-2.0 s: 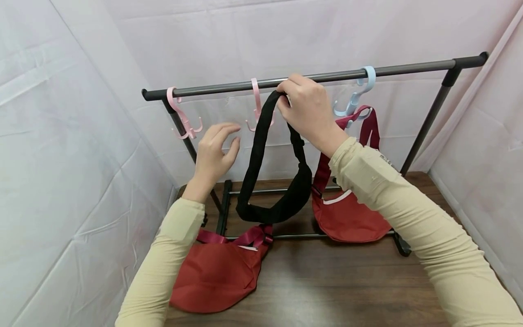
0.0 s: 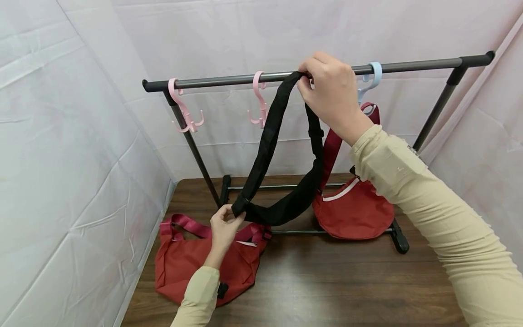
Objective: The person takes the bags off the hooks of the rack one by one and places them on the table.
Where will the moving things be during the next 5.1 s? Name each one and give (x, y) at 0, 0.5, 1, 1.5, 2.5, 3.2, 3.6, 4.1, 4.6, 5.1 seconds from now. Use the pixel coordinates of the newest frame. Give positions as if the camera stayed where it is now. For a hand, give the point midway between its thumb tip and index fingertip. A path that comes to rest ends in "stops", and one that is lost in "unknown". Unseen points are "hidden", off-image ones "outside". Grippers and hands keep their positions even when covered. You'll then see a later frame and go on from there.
black crossbody bag: (290, 207) (287, 216) (286, 238) (287, 237) (280, 227) (275, 228) (274, 230) (279, 244) (289, 270) (290, 293)
left hand: (238, 209) (228, 217) (226, 228) (226, 227) (218, 222) (208, 223) (208, 225) (219, 233) (229, 249) (231, 264)
right hand: (297, 77) (301, 94) (295, 131) (295, 146) (306, 157) (324, 195) (313, 205) (316, 218) (331, 247) (334, 265)

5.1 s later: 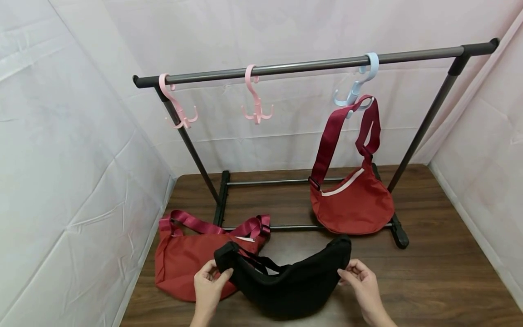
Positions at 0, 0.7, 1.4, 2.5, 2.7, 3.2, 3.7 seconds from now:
black crossbody bag: (286, 290) (283, 266) stops
left hand: (227, 260) (234, 237) (232, 236) (236, 207) (255, 188) (304, 135) (343, 90)
right hand: (332, 261) (320, 247) (315, 244) (354, 205) (359, 201) (354, 223) (358, 236)

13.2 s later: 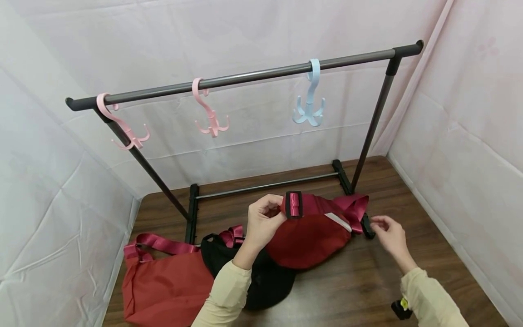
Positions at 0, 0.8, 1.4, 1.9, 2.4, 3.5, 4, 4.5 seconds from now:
red crossbody bag with white zipper: (309, 238) (307, 236) (317, 233) (329, 230) (338, 234) (367, 247) (365, 250) (358, 257)
left hand: (282, 206) (281, 202) (273, 204) (268, 207) (270, 214) (293, 235) (294, 239) (291, 241)
right hand: (360, 217) (332, 234) (351, 223) (372, 215) (383, 214) (414, 222) (408, 226) (394, 227)

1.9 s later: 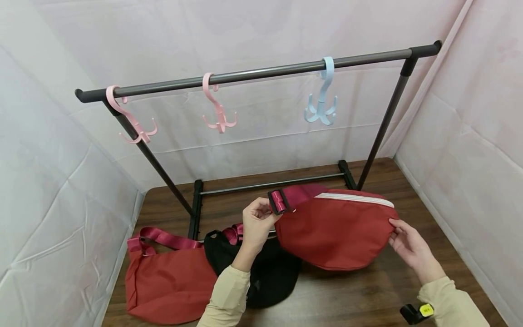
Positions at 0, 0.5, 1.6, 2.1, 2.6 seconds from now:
red crossbody bag with white zipper: (335, 232) (344, 235) (373, 250) (370, 253) (362, 259)
left hand: (274, 206) (276, 213) (298, 234) (298, 238) (295, 240)
right hand: (378, 217) (390, 217) (422, 226) (415, 230) (400, 230)

